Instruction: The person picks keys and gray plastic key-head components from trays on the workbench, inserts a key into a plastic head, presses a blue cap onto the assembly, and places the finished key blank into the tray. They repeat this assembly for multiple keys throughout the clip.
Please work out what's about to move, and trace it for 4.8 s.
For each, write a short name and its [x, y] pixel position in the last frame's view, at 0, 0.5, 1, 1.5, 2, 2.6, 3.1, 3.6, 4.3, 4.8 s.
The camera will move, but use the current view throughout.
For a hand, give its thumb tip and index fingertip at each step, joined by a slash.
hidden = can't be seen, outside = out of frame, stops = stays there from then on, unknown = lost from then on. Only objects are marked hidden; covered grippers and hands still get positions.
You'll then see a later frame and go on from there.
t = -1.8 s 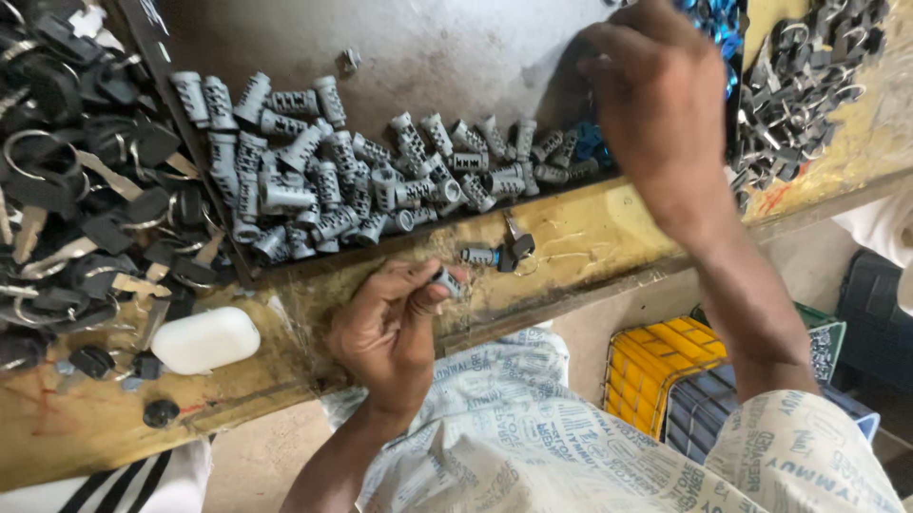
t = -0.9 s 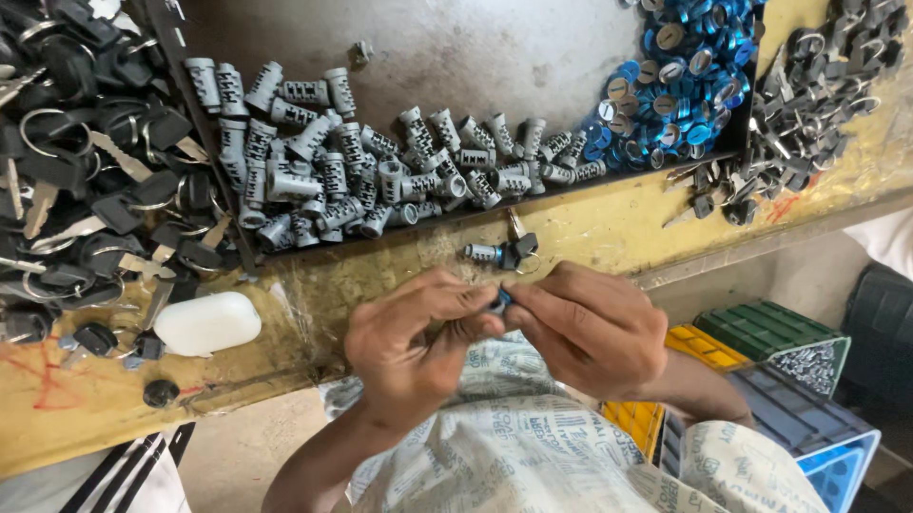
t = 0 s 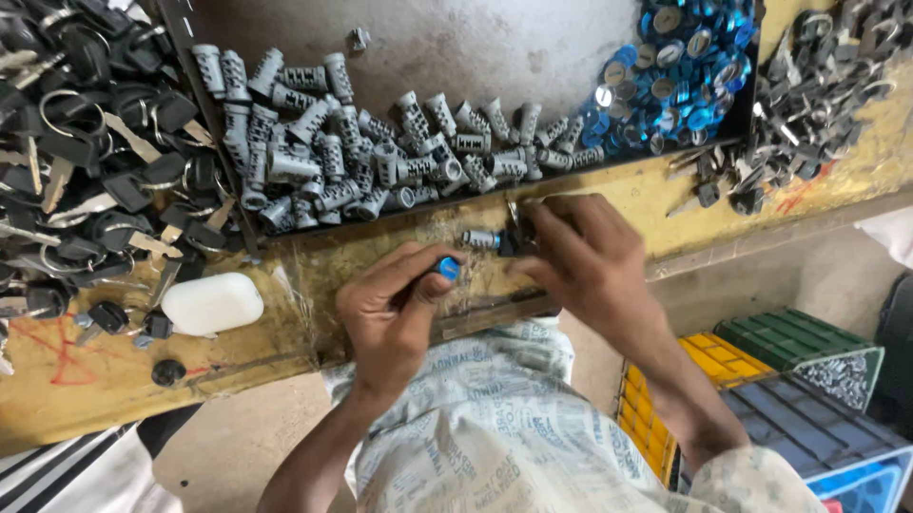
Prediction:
black-headed key bunch with gray cylinder: [506, 239] [489, 283] [460, 266] hidden hidden hidden hidden hidden hidden hidden
left hand: [448, 276]/[455, 259] [447, 287]/[454, 266] [428, 286]/[445, 254] [472, 329]/[482, 348] [558, 404]/[566, 417] [607, 370]/[615, 370] [630, 419]/[644, 410] [612, 400]/[633, 381] [457, 269]/[469, 266] [443, 268]/[452, 271]
right hand: [518, 268]/[527, 223] [500, 276]/[515, 290] [465, 286]/[479, 283] outside outside/[512, 3] outside outside outside outside outside

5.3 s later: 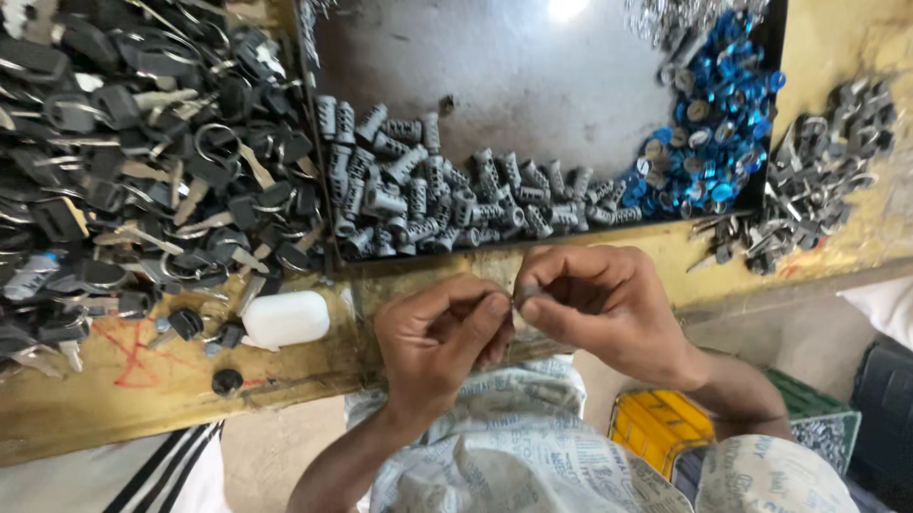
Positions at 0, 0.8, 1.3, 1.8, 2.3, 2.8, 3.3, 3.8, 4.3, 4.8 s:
tiny metal lock insert: [511, 301] [538, 296] hidden hidden hidden hidden hidden hidden [542, 307] [545, 308]
left hand: [494, 302]/[504, 303] [529, 296]/[531, 301] [505, 288]/[509, 294] [515, 285]/[515, 286] [516, 284]/[518, 285] [513, 280]/[511, 286] [510, 284]/[512, 283] [498, 289]/[495, 302] [519, 313]/[527, 305] [516, 311]/[528, 304]
right hand: [538, 306]/[532, 297] [559, 289]/[545, 291] [519, 153]/[510, 136] [481, 89]/[435, 60] [478, 72]/[448, 66] [453, 76]/[456, 73] [435, 73]/[432, 63] [463, 105]/[473, 87] [551, 315]/[580, 306] [554, 315]/[581, 308]

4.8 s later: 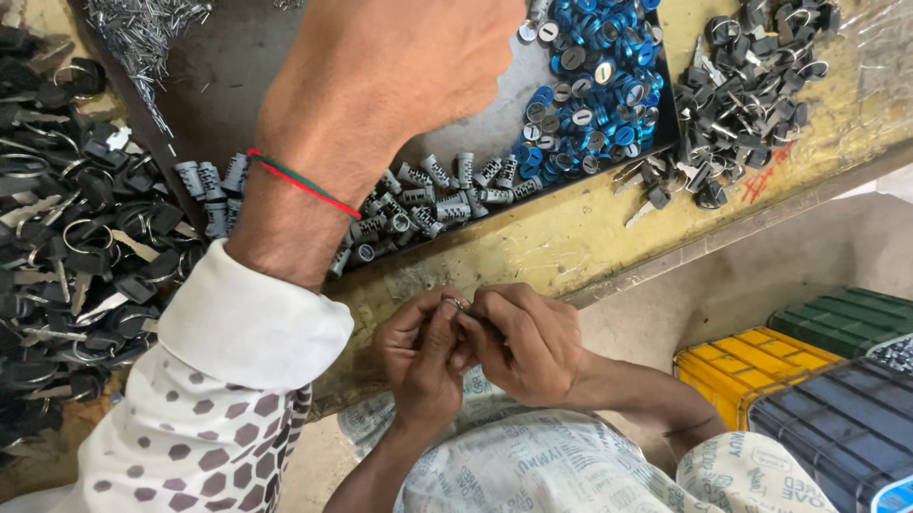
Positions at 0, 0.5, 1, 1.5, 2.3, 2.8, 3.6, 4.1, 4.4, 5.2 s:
tiny metal lock insert: [462, 304] [469, 315] [459, 314] [482, 314] [462, 303] [465, 300] [471, 295] hidden hidden hidden
gray slotted lock cylinder: hidden hidden hidden hidden hidden hidden [489, 288] [478, 292] [455, 307] [441, 298]
left hand: [444, 311]/[456, 301] [451, 316]/[465, 310] [444, 315]/[454, 305] [465, 313]/[480, 312] [456, 308]/[463, 306] [444, 290]/[454, 293] [463, 291]/[470, 298] [456, 287]/[456, 291] [456, 314]/[442, 302] [446, 298]/[439, 293]
right hand: [466, 310]/[479, 299] [474, 309]/[491, 310] [464, 323]/[470, 297] [488, 305]/[504, 310] [481, 296]/[476, 281] [496, 150]/[472, 131] [492, 296]/[492, 269] [483, 306]/[484, 279] [458, 314]/[471, 293] [515, 152]/[512, 132]

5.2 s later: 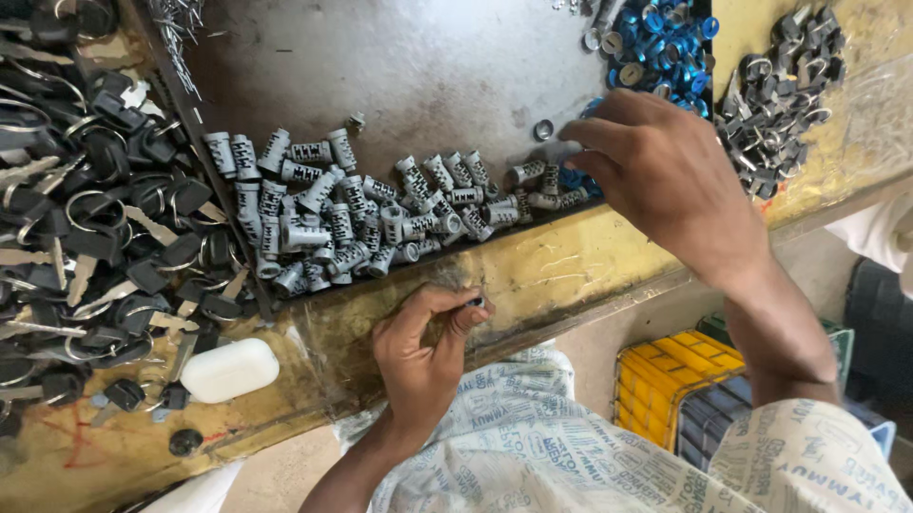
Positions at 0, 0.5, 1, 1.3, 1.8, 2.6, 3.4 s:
gray slotted lock cylinder: [476, 302] [481, 303] [480, 301] [473, 298] [481, 309] [484, 315] [474, 323]
blue round cap: [544, 130] [544, 130] [495, 86] [495, 87] [491, 304] [485, 311] [482, 316]
black-headed keys on a ring: [679, 217] [679, 217] [679, 217] [679, 217] [679, 217] [679, 217] [526, 277]
left hand: [480, 302]/[476, 297] [484, 305]/[478, 299] [483, 302]/[480, 294] [476, 303]/[474, 297] [485, 315]/[477, 303] [500, 309]/[499, 299] [480, 322]/[484, 305]
right hand: [568, 160]/[568, 140] [558, 98]/[565, 91] [533, 110]/[513, 90] [511, 93]/[515, 70] [506, 317]/[510, 295] [647, 256]/[644, 264] [539, 294]/[543, 280]

